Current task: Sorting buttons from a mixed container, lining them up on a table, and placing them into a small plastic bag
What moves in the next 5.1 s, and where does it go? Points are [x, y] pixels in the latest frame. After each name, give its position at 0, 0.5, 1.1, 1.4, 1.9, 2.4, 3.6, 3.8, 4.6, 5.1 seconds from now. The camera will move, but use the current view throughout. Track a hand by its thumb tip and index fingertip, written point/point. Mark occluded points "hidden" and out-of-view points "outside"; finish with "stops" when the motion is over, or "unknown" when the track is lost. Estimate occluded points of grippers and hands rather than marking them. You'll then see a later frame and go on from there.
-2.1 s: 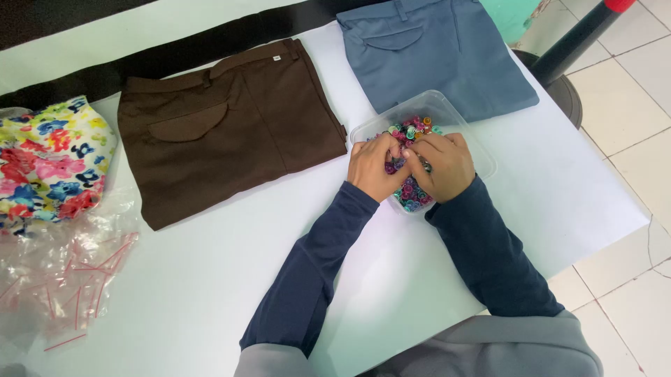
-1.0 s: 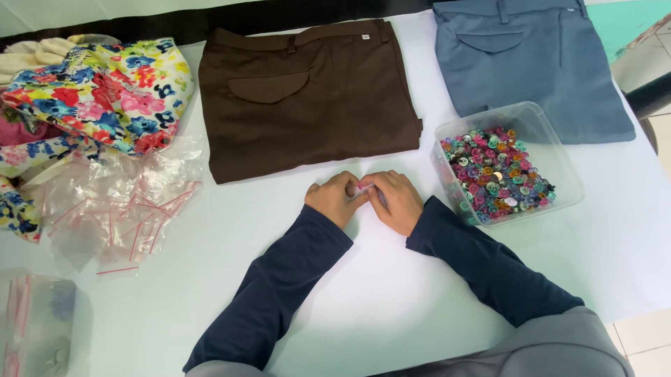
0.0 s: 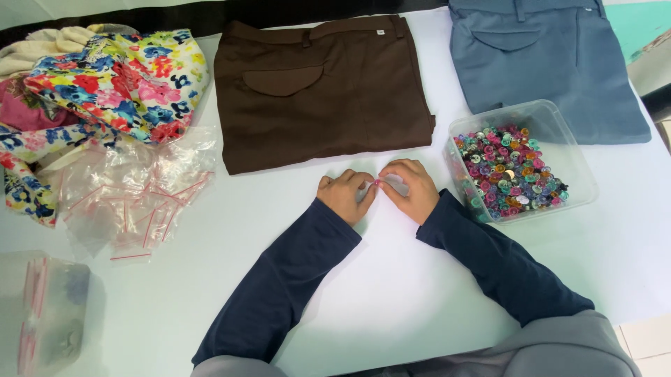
pink button: hidden hidden hidden hidden hidden [508, 140] [358, 180] stops
left hand: [372, 188]/[371, 183] [366, 180]/[366, 171] [491, 154]/[496, 148] [479, 160]/[480, 156] [498, 153]/[500, 146] [508, 143]/[509, 135] [359, 185]/[361, 170] [358, 185]/[359, 178] [370, 189]/[371, 171] [473, 159]/[478, 145]
right hand: [381, 183]/[381, 177] [401, 194]/[399, 190] [497, 165]/[508, 137] [494, 167]/[492, 154] [512, 159]/[510, 140] [506, 142]/[515, 136] [373, 181]/[370, 162] [373, 182]/[371, 162] [432, 199]/[431, 200] [489, 159]/[487, 147]

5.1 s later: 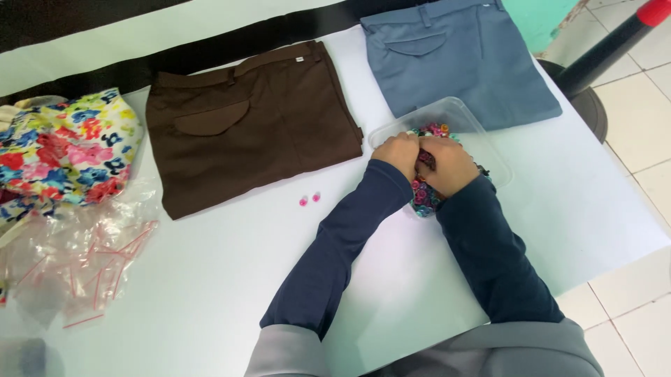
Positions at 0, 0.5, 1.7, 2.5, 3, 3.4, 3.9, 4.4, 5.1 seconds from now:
pink button: hidden hidden [407, 136] [287, 207] stops
left hand: [406, 162]/[409, 148] [403, 158]/[403, 157] [410, 140]/[409, 129] [289, 212]/[285, 202] [286, 211]/[285, 200] [286, 212]/[284, 202] [274, 215]/[272, 195] [417, 184]/[414, 161] [405, 164]/[405, 169]
right hand: [418, 160]/[414, 149] [419, 161]/[414, 158] [411, 143]/[412, 133] [304, 208]/[299, 193] [307, 202]/[301, 195] [308, 203]/[303, 196] [323, 204]/[320, 196] [423, 140]/[425, 135] [419, 162]/[415, 154]

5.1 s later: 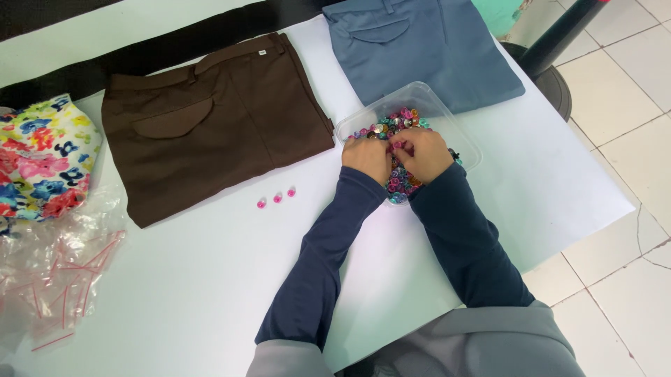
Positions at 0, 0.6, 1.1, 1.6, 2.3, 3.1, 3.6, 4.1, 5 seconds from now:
pink button: [397, 146] [392, 133] [277, 201] hidden hidden [246, 210] stops
left hand: [380, 153]/[381, 158] [388, 138]/[389, 136] [281, 204]/[268, 178] [248, 210]/[249, 206] [247, 214]/[249, 205] [249, 216]/[247, 203] [244, 208]/[233, 193] [381, 155]/[378, 134] [379, 151]/[379, 151]
right hand: [394, 151]/[390, 143] [399, 134]/[386, 125] [301, 217]/[293, 208] [274, 207]/[266, 193] [277, 204]/[266, 192] [287, 198]/[273, 182] [354, 161]/[354, 152] [381, 159]/[388, 140] [383, 151]/[383, 139]

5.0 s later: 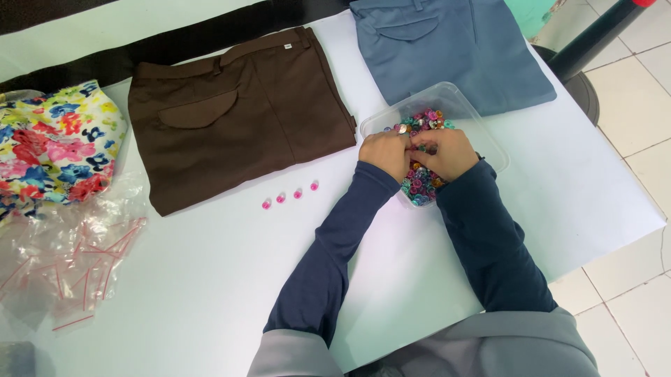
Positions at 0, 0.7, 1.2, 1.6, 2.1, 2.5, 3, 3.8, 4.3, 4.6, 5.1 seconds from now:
pink button: hidden [392, 145] [267, 225] [253, 215] stops
left hand: [403, 153]/[403, 153] [396, 156]/[398, 136] [270, 229]/[267, 223] [257, 222]/[249, 215] [255, 220]/[250, 213] [256, 220]/[249, 212] [271, 212]/[266, 204] [270, 214]/[256, 192] [380, 185]/[376, 159] [409, 155]/[405, 141] [403, 153]/[403, 150]
right hand: [408, 153]/[408, 141] [411, 152]/[395, 143] [318, 226]/[307, 211] [318, 201]/[314, 184] [313, 193]/[311, 190] [311, 201]/[308, 187] [298, 203]/[295, 194] [311, 205]/[305, 197] [447, 122]/[445, 106] [420, 151]/[414, 134] [418, 148]/[419, 143]

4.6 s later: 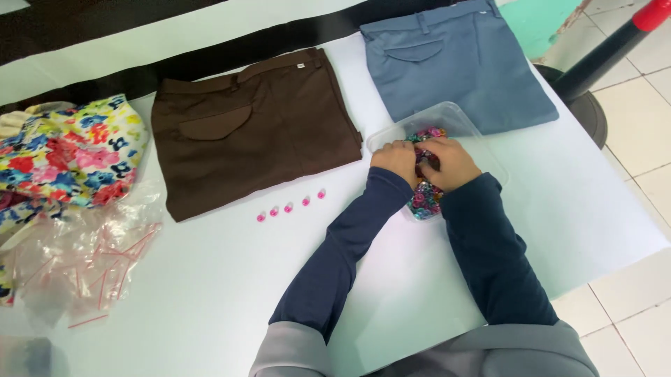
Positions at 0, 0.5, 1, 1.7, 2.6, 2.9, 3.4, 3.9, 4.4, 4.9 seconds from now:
pink button: hidden hidden [413, 148] [315, 231] [301, 222] stops
left hand: [409, 167]/[406, 154] [405, 165]/[404, 163] [414, 158]/[415, 146] [316, 231]/[311, 232] [297, 231]/[290, 215] [294, 228]/[293, 218] [302, 217]/[299, 206] [395, 168]/[395, 163] [396, 161]/[393, 168] [402, 163]/[400, 154]
right hand: [420, 164]/[415, 147] [418, 161]/[420, 156] [411, 149]/[420, 143] [316, 241]/[311, 232] [299, 220]/[300, 217] [300, 222]/[299, 218] [324, 211]/[322, 205] [403, 164]/[398, 154] [405, 166]/[402, 146] [413, 152]/[405, 135]

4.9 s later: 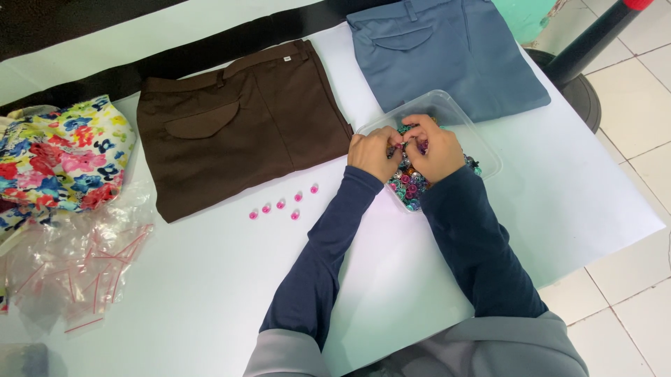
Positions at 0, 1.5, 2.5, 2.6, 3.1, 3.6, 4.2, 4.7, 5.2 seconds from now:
left hand: [399, 153]/[397, 144] [272, 229]/[262, 228] [272, 227]/[276, 221] [273, 228]/[271, 217] [250, 221]/[245, 213] [248, 222]/[243, 217] [248, 222]/[244, 214] [251, 240]/[230, 222] [161, 292]/[125, 286]
right hand: [410, 142]/[401, 124] [300, 237]/[293, 228] [290, 217]/[283, 207] [294, 210]/[286, 199] [310, 199]/[307, 189] [310, 199]/[308, 187] [311, 195]/[307, 186] [283, 238]/[274, 226] [183, 293]/[167, 276]

